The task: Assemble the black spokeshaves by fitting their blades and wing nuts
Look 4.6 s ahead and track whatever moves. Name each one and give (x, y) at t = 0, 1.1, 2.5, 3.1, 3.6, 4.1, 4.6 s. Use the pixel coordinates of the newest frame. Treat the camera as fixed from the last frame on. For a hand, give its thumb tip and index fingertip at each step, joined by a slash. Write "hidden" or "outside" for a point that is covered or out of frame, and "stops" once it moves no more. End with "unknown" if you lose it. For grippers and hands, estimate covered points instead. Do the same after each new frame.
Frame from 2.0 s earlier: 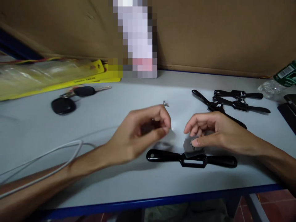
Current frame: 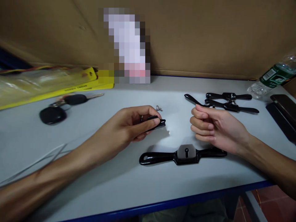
black blade cap: (157, 123) (172, 140) (185, 152) stops
silver wing nut: (159, 109) (159, 109) (154, 111) (153, 112) (168, 139) (185, 129) (185, 143)
left hand: (163, 119)/(159, 126) (167, 141)/(167, 147) (149, 112)/(157, 110) (146, 110)/(149, 111) (162, 136)/(167, 140) (175, 161)/(167, 148) (172, 154)/(163, 154)
right hand: (193, 105)/(208, 120) (175, 142)/(178, 146) (192, 148)/(199, 155) (187, 127)/(192, 135) (170, 143)/(173, 139) (185, 129)/(188, 134) (184, 139)/(189, 144)

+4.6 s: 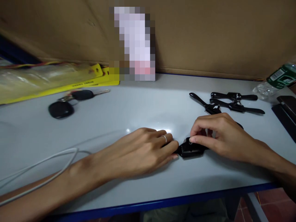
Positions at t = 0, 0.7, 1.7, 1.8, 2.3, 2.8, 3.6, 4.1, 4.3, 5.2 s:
black spokeshave: (191, 150) (191, 152) (190, 153) (189, 152) (188, 152) (187, 151) (185, 152) (191, 150) stops
silver wing nut: (191, 141) (186, 144) (185, 144) (186, 143) (188, 138) hidden hidden (191, 145) stops
right hand: (189, 137)/(194, 143) (186, 142)/(190, 148) (187, 139)/(187, 146) (188, 140)/(189, 148) (188, 135)/(192, 141) (189, 136)/(194, 144) (184, 143)/(196, 156) (191, 128)/(202, 144) (186, 130)/(194, 147) (186, 130)/(195, 145)

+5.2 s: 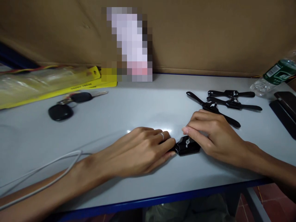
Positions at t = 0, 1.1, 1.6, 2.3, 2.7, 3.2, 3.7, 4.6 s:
black spokeshave: (188, 148) (184, 149) (182, 151) (182, 150) (178, 128) (184, 139) (183, 139) (185, 142)
black blade cap: (187, 144) (187, 144) (187, 144) (187, 144) (178, 125) (181, 137) (180, 137) (182, 139)
silver wing nut: (187, 142) hidden hidden hidden (177, 123) (184, 131) (185, 132) hidden
left hand: (173, 149)/(165, 151) (174, 150)/(165, 151) (174, 149)/(165, 152) (174, 150)/(166, 152) (167, 133)/(157, 134) (175, 144)/(163, 138) (176, 146)/(163, 139) (175, 147)/(163, 143)
right hand: (183, 128)/(192, 143) (186, 136)/(197, 146) (197, 137)/(193, 150) (193, 138)/(192, 150) (195, 114)/(198, 119) (190, 133)/(188, 134) (194, 137)/(185, 132) (198, 133)/(183, 142)

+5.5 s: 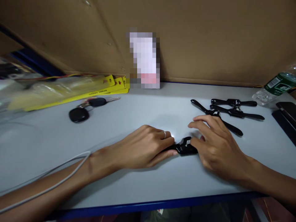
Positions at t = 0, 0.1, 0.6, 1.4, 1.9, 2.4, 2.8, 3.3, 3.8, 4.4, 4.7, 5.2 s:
black spokeshave: (187, 149) (187, 149) (186, 149) (188, 148) (185, 149) (187, 147) (187, 144) (185, 146) (188, 144) (167, 107) (170, 104) (171, 104)
slotted steel blade: hidden hidden hidden hidden hidden (188, 155) (188, 155) (185, 140) (196, 112) stops
silver wing nut: (188, 142) (184, 142) (188, 143) (188, 142) (180, 141) (175, 121) stops
black spokeshave: (213, 115) (213, 115) (213, 115) (213, 115) (213, 115) (213, 115) (213, 115) (213, 115) (213, 116) (213, 119) (210, 118) (206, 113)
silver wing nut: (216, 113) (216, 113) (216, 113) (216, 113) (216, 113) hidden hidden hidden (215, 113) (214, 114) (211, 113) (208, 109)
left hand: (177, 151)/(164, 150) (176, 152)/(164, 151) (177, 151)/(164, 150) (176, 151)/(163, 151) (176, 151)/(163, 150) (176, 150)/(163, 151) (177, 147)/(164, 150) (177, 150)/(164, 150) (176, 148)/(162, 148) (158, 113)/(146, 118) (158, 111)/(155, 103) (173, 142)/(180, 137)
right hand: (199, 139)/(191, 148) (199, 139)/(190, 145) (197, 141)/(192, 152) (197, 137)/(192, 146) (196, 139)/(189, 143) (191, 130)/(195, 134) (195, 127)/(195, 132) (191, 137)/(191, 141) (218, 116)/(227, 124) (223, 127)/(226, 130) (221, 125)/(226, 129) (215, 122)/(221, 125)

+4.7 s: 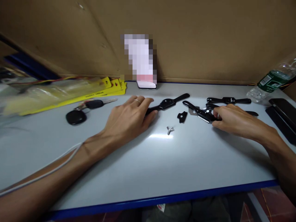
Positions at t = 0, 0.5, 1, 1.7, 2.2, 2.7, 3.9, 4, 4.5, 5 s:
black spokeshave: (207, 115) (203, 111) (185, 143) (182, 144) (186, 145) (184, 146) (187, 147) (188, 147) (187, 147) (185, 147)
silver wing nut: (208, 111) (204, 107) (186, 139) (185, 137) (186, 141) (182, 141) (188, 141) (188, 141) (184, 142) hidden
left hand: (156, 111)/(153, 103) (171, 139)/(178, 134) (175, 149)/(164, 142) (176, 148)/(167, 149) stops
right hand: (218, 122)/(222, 125) (211, 119)/(217, 122) (199, 145)/(201, 146) (185, 137)/(187, 138) (199, 130)/(193, 137) (196, 138)/(189, 143) (197, 132)/(188, 135) (199, 131)/(189, 134) (200, 136)/(185, 143) (181, 145)/(185, 149)

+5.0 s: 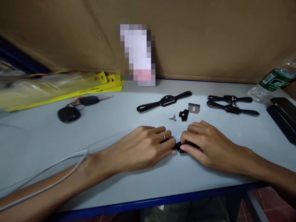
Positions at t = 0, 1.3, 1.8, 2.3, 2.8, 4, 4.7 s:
black spokeshave: (185, 147) (177, 120) (174, 118) stops
slotted steel blade: (185, 153) (171, 109) stops
black blade cap: (189, 144) (178, 105) stops
black spokeshave: (232, 109) (231, 109) (199, 134) (183, 146) stops
silver wing nut: (234, 105) hidden (199, 129) (193, 134) (186, 140) (181, 140) (182, 139)
left hand: (175, 148)/(166, 148) (164, 125)/(156, 127) (174, 140)/(171, 130) (179, 149)/(168, 148) stops
right hand: (181, 145)/(185, 148) (233, 112)/(232, 109) (202, 135)/(205, 134) (194, 141)/(188, 145) (199, 135)/(192, 142) (197, 138)/(186, 143) (192, 139)/(184, 141)

